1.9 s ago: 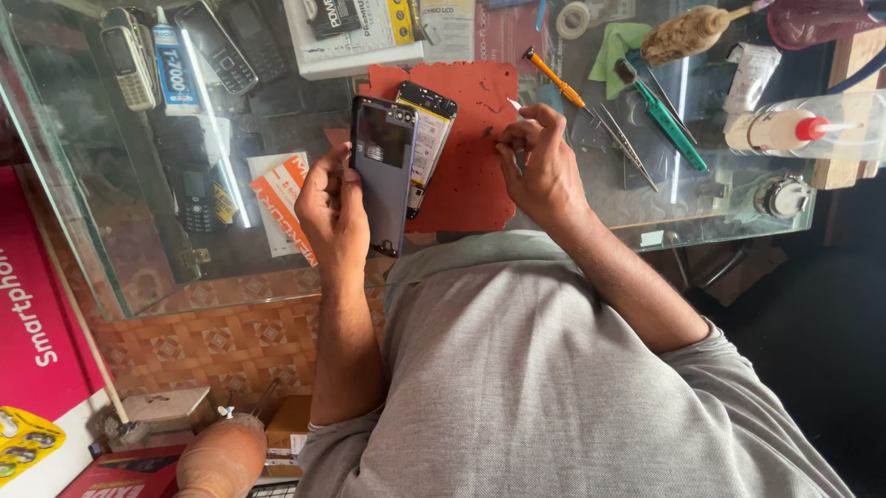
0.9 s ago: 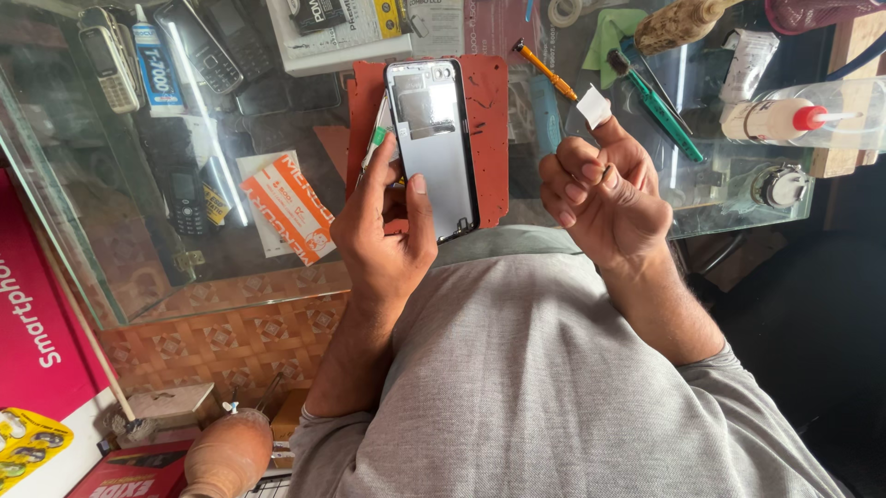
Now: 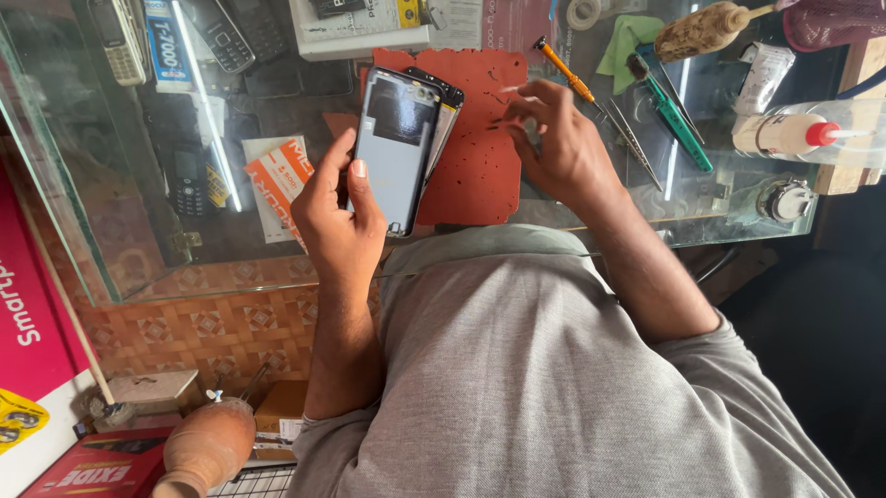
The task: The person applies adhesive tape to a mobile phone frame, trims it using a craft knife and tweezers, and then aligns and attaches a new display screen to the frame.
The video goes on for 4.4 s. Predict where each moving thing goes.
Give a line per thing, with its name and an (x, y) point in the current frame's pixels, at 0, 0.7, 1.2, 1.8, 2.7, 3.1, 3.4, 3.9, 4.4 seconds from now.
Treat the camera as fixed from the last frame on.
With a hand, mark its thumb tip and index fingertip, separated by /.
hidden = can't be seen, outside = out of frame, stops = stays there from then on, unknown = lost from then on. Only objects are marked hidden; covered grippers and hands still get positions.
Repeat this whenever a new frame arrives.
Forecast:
black phone back frame with grey interior: (392, 152) (473, 205) (519, 229) (522, 239) (541, 239) (537, 236) (472, 245) (436, 237) (469, 220)
small piece of white adhesive tape: (511, 89) (613, 82) (558, 148) (543, 151) (613, 260) (592, 251) (523, 159) (494, 88) (596, 76)
left hand: (358, 163)/(349, 135) (436, 174)/(439, 169) (505, 189)/(505, 184) (521, 199)/(519, 194) (550, 229)/(529, 224) (544, 232)/(527, 218) (483, 219)/(457, 218) (437, 206)/(413, 208) (473, 187)/(448, 188)
right hand: (511, 127)/(535, 92) (569, 155)/(631, 86) (552, 193)/(571, 164) (543, 193)/(573, 151) (549, 238)/(611, 261) (559, 254)/(594, 251) (510, 211)/(540, 171) (493, 132)/(506, 94) (563, 137)/(602, 79)

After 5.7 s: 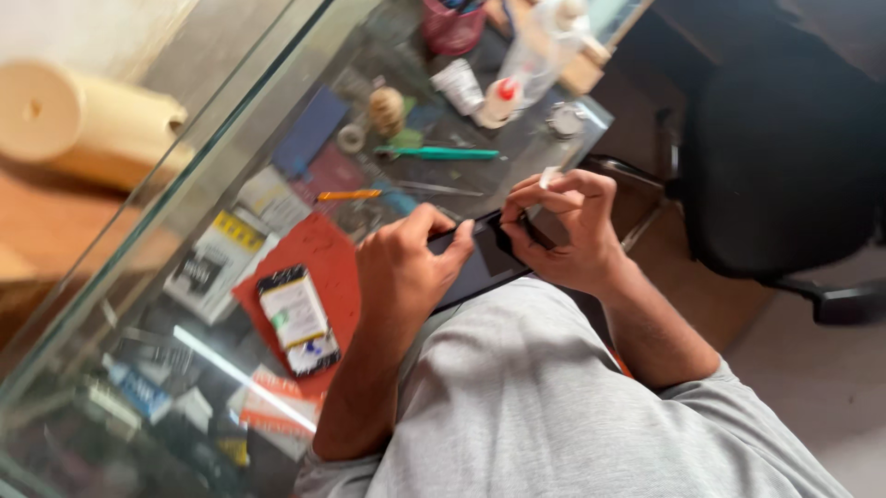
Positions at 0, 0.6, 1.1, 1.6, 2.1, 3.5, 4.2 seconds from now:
black phone back frame with grey interior: (468, 263) (458, 281) (466, 274) (469, 268) (475, 275) (473, 289) (471, 288)
small piece of white adhesive tape: (548, 177) (467, 207) (461, 209) (474, 202) (496, 222) (481, 224) (481, 261)
left hand: (469, 225)/(444, 231) (447, 244)/(424, 260) (462, 237)/(439, 252) (471, 238)/(447, 249) (474, 247)/(449, 255) (476, 256)/(451, 262) (471, 270)/(452, 299)
right hand: (507, 220)/(550, 182) (472, 236)/(480, 209) (482, 232)/(481, 212) (483, 235)/(494, 198) (497, 244)/(501, 220) (485, 252)/(498, 215) (505, 257)/(498, 254)

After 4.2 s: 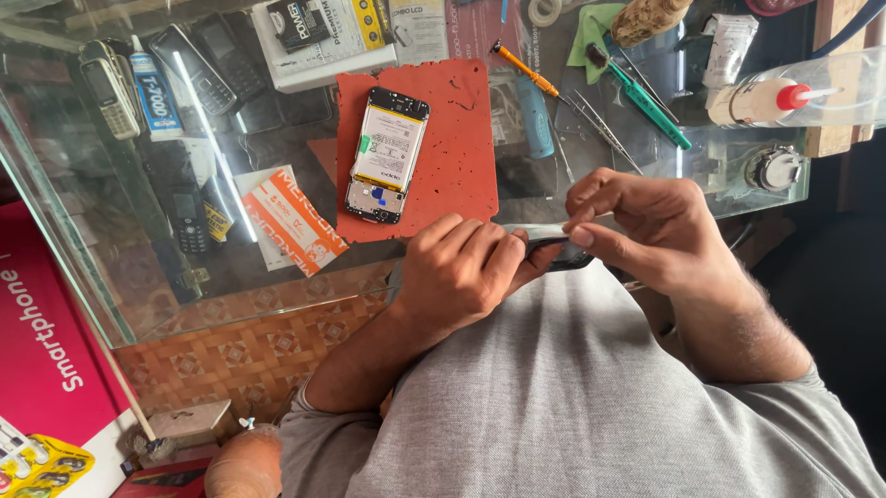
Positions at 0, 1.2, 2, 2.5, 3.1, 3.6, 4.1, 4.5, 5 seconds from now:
black phone back frame with grey interior: (523, 255) (521, 261) (496, 227) (504, 235) (509, 237) (515, 239) (520, 245) stops
small piece of white adhesive tape: (548, 230) (548, 222) (570, 169) (531, 160) (538, 155) (546, 168) (567, 171) (574, 164) (569, 171)
left hand: (532, 234)/(496, 257) (551, 248)/(517, 226) (507, 185)/(482, 195) (517, 190)/(483, 204) (530, 189)/(495, 203) (527, 212)/(505, 205) (529, 201)/(505, 210) (533, 199)/(506, 209) (539, 198)/(509, 208)
right hand: (580, 238)/(573, 231) (572, 213)/(562, 217) (572, 215)/(593, 176) (531, 208)/(551, 166) (538, 200)/(562, 162) (544, 200)/(579, 175) (565, 199)/(594, 178) (573, 193)/(599, 159) (558, 200)/(585, 177)

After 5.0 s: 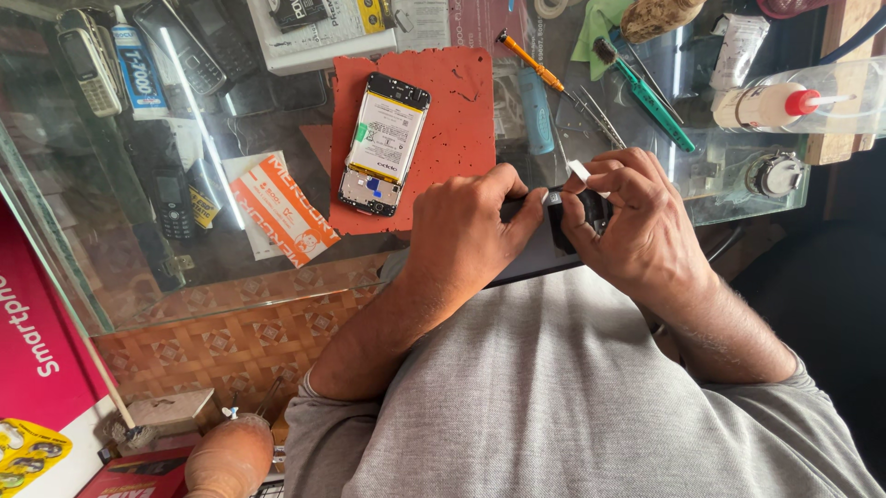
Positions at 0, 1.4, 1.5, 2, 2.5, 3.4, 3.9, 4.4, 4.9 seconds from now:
black phone back frame with grey interior: (529, 241) (532, 249) (532, 249) (532, 246) (532, 244) (537, 245) (536, 242) (534, 259) (533, 259)
small piece of white adhesive tape: (577, 170) (592, 172) (594, 158) (586, 164) (590, 168) (583, 184) (585, 179) (630, 219) (567, 246)
left hand: (545, 196)/(514, 205) (545, 204)/(517, 214) (545, 203)/(516, 214) (545, 201)/(517, 209) (544, 200)/(515, 208) (549, 205)/(520, 213) (550, 206)/(519, 211) (555, 251)/(507, 242) (526, 239)/(493, 274)
right hand: (564, 199)/(595, 177) (571, 204)/(620, 169) (573, 207)/(618, 169) (573, 212)/(618, 174) (569, 209)/(599, 177) (569, 203)/(609, 179) (569, 211)/(595, 198) (576, 245)/(648, 207) (596, 256)/(595, 255)

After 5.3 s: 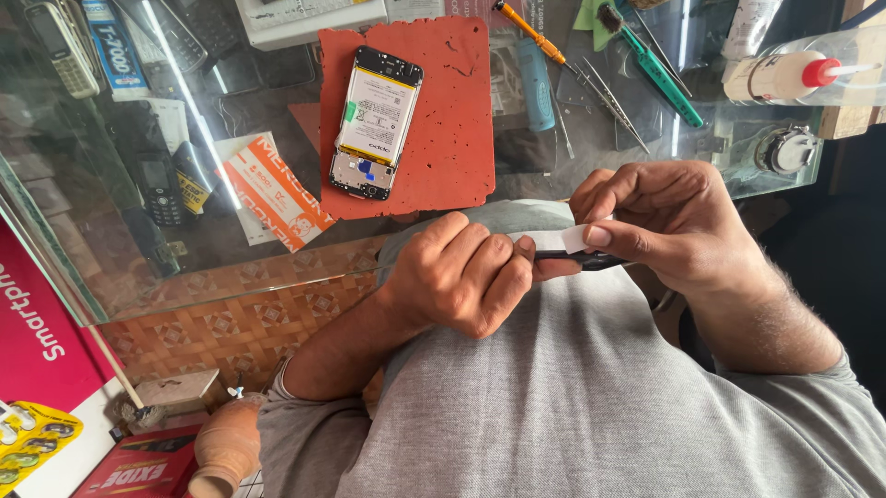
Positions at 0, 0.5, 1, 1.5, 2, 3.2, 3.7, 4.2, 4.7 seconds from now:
left hand: (564, 256)/(498, 266) (532, 232)/(498, 262) (554, 245)/(514, 245) (571, 253)/(525, 251) (551, 250)/(554, 242) (557, 258)/(548, 241) (569, 260)/(549, 241) (571, 264)/(523, 270) (574, 264)/(541, 251)
right hand: (595, 237)/(600, 230) (595, 247)/(595, 243) (586, 248)/(595, 240) (581, 247)/(596, 242) (580, 249)/(596, 243) (595, 240)/(609, 245) (595, 235)/(606, 239) (605, 238)/(608, 243) (589, 241)/(594, 246)

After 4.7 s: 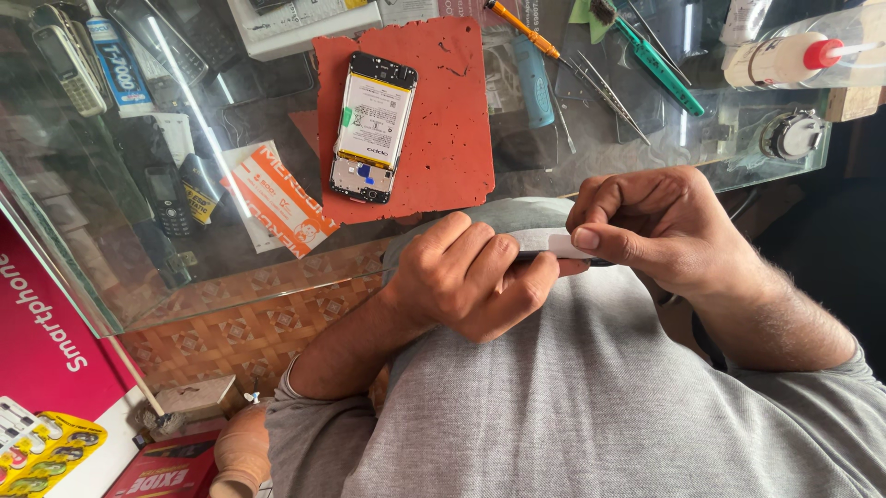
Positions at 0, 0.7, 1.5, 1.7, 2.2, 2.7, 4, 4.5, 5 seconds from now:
black phone back frame with grey interior: (529, 256) (529, 253) (529, 253) (529, 254) (528, 255) (537, 251) (533, 239) (541, 229) (518, 222)
left hand: (572, 265)/(537, 254) (563, 261)/(549, 244) (563, 262)/(548, 242) (565, 263)/(546, 245) (566, 259)/(547, 238) (561, 244)/(534, 221) (534, 197)/(526, 186) (530, 202)/(533, 180) (504, 187)/(503, 170)
right hand: (587, 241)/(593, 246) (586, 233)/(593, 242) (585, 236)/(593, 243) (578, 245)/(589, 243) (585, 242)/(586, 220) (575, 221)/(580, 214) (566, 204)/(565, 180) (565, 202)/(561, 174) (541, 181)/(529, 166)

